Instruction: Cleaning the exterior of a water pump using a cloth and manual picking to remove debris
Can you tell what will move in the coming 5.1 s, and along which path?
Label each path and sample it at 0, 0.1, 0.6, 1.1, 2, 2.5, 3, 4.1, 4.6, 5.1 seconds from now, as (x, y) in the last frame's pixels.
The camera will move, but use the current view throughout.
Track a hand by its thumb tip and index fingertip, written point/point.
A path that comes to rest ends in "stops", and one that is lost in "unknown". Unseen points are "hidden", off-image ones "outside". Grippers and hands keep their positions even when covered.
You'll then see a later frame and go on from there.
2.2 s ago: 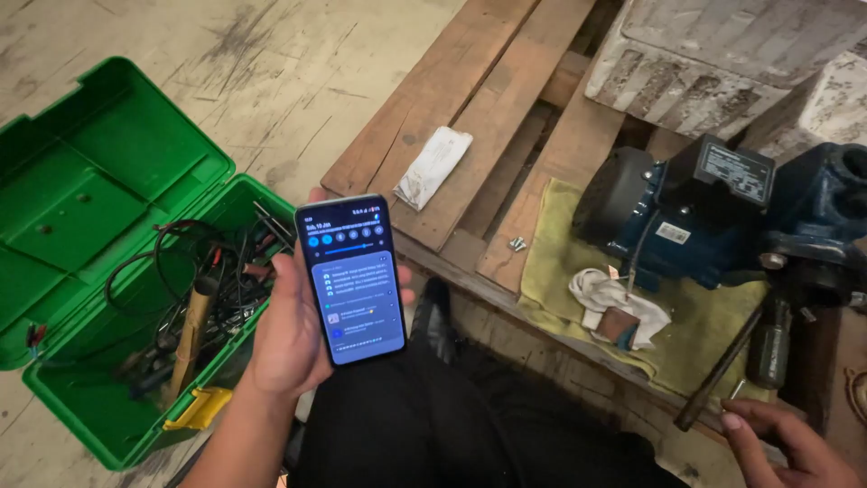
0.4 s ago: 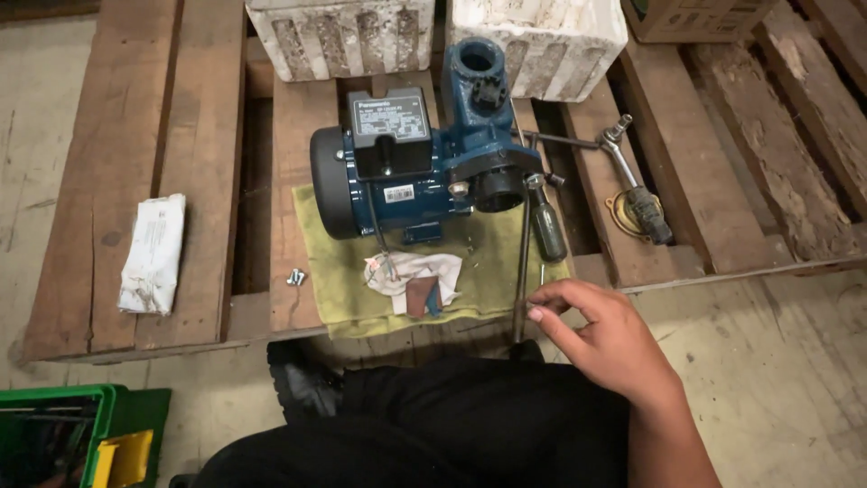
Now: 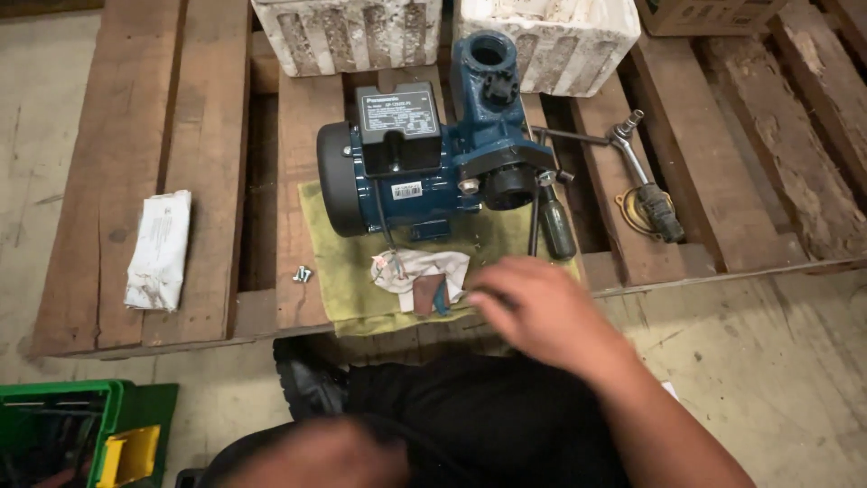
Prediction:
small brown piece of sandpaper: (431, 294) (429, 292) (501, 276) (558, 155) hidden hidden hidden hidden hidden hidden
left hand: (371, 478)/(402, 412) (384, 413)/(396, 340) (414, 187)/(359, 96) (476, 212)/(470, 146) (442, 184)/(427, 138) (408, 176)/(390, 112) stops
right hand: (470, 304)/(469, 289) (430, 310)/(435, 275) (488, 287)/(501, 286) (562, 163)/(558, 133) (488, 175)/(476, 162) (472, 161)/(458, 155) (466, 165)/(447, 174) (476, 184)/(465, 172) (464, 202)/(457, 188) (463, 184)/(458, 182)

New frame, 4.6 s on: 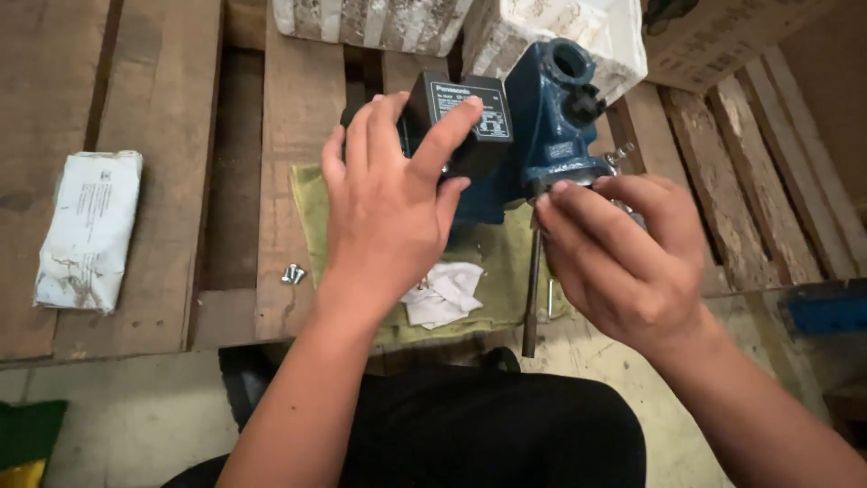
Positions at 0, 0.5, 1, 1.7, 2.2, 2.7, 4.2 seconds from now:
small brown piece of sandpaper: hidden hidden hidden (547, 189) (535, 197) (529, 205) (695, 181)
right hand: (546, 221)/(541, 205) (542, 201)/(537, 199) (569, 201)/(574, 173) (548, 213)/(543, 200) (558, 198)/(528, 208) (534, 216)/(524, 199) (673, 180)/(667, 178)

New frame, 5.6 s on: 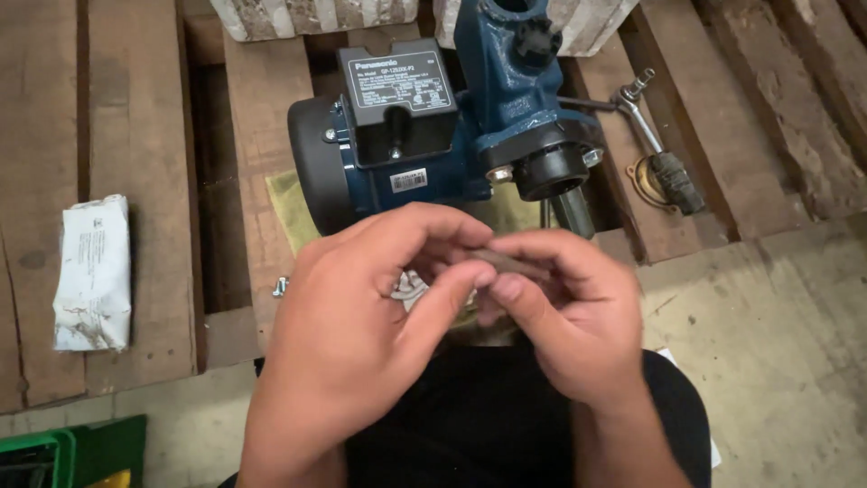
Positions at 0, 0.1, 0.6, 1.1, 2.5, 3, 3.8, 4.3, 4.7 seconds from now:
small brown piece of sandpaper: (504, 263) (496, 250) (509, 233) hidden hidden (505, 224) hidden hidden hidden
left hand: (484, 266)/(486, 241) (470, 253)/(473, 233) (490, 231)/(479, 192) (497, 167)/(479, 103) (486, 164)/(444, 174) (472, 166)/(439, 178) (466, 168)/(442, 174) stops
right hand: (496, 284)/(493, 249) (487, 267)/(485, 239) (511, 249)/(528, 244) (538, 180)/(517, 165) (533, 213)/(526, 181) (511, 242)/(508, 235) outside/(546, 21) (496, 1)/(496, 9) (494, 4)/(497, 7)

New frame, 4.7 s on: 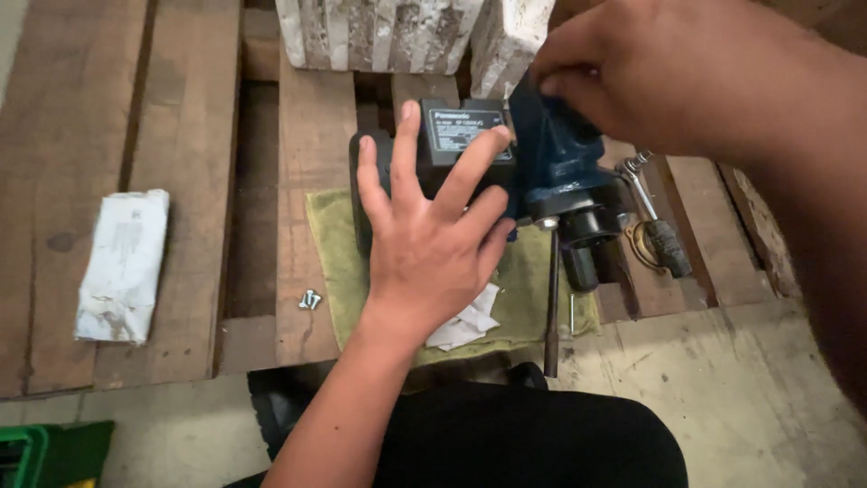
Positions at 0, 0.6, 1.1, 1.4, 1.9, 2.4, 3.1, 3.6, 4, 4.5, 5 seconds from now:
small brown piece of sandpaper: hidden hidden hidden hidden (561, 27) (588, 55) (584, 49) hidden hidden hidden (570, 43)
left hand: (507, 208)/(488, 211) (512, 208)/(489, 204) (508, 210)/(486, 207) (506, 211)/(482, 210) (505, 226)/(488, 216) (493, 88)/(481, 97) (486, 97)/(485, 91) (484, 99)/(482, 92) (487, 102)/(483, 91) (483, 105)/(482, 93) (478, 104)/(480, 92)
right hand: (552, 79)/(549, 81) (528, 83)/(538, 101) (536, 68)/(534, 102) (548, 7)/(535, 18) (575, 22)/(559, 30) (598, 54)/(580, 56) (596, 54)/(581, 40) (601, 79)/(583, 69) (605, 71)/(591, 72) (592, 56)/(575, 65) (583, 53)/(568, 55)

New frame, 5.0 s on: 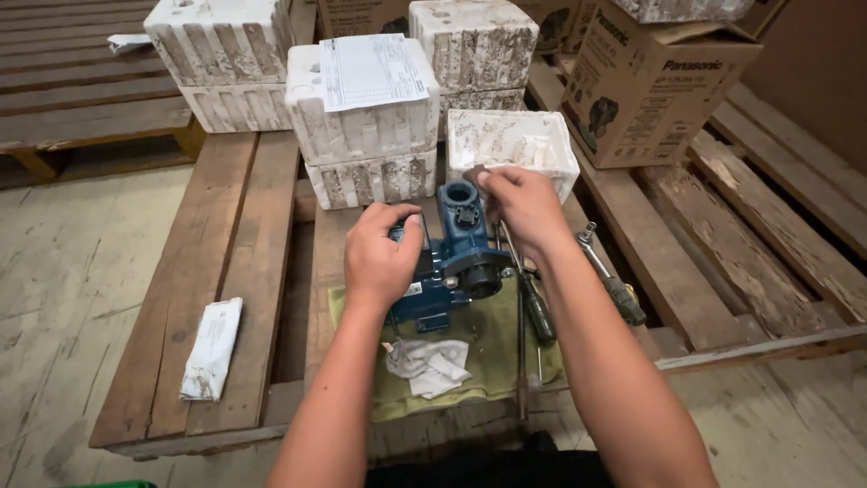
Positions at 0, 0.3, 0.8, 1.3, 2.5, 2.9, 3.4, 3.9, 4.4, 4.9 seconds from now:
right hand: (483, 179)/(480, 181) (487, 184)/(485, 190) (465, 177)/(458, 171) (455, 184)/(451, 177) (442, 205)/(437, 203) (443, 203)/(440, 200) (437, 201)/(444, 196) (445, 200)/(446, 193) (448, 206)/(445, 187) (446, 193)/(444, 182)

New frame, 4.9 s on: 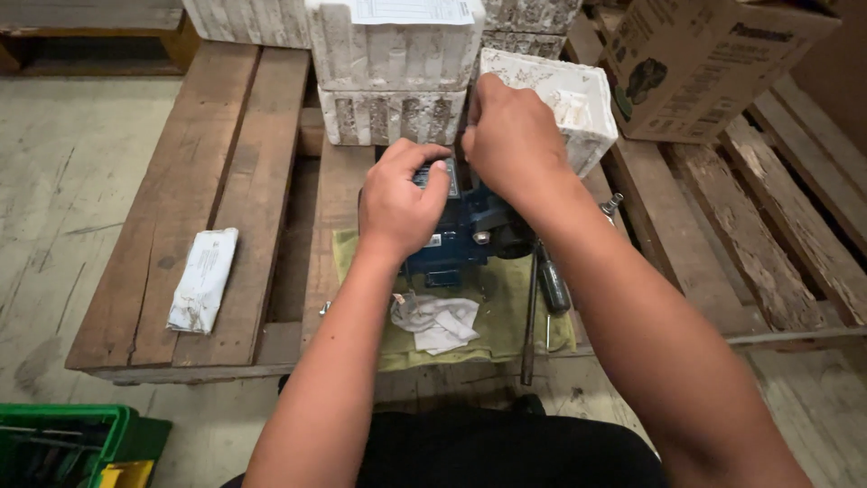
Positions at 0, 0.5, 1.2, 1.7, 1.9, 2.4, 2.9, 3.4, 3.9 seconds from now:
small brown piece of sandpaper: hidden (539, 156) (544, 180) (518, 172) (534, 172) (521, 170) (569, 155) (555, 149) (540, 143)
right hand: (485, 136)/(484, 123) (538, 143)/(549, 140) (528, 188)/(528, 172) (522, 176)/(514, 164) (521, 176)/(515, 166) (512, 179)/(514, 162) (555, 159)/(564, 141) (525, 156)/(531, 154) (542, 160)/(544, 132)

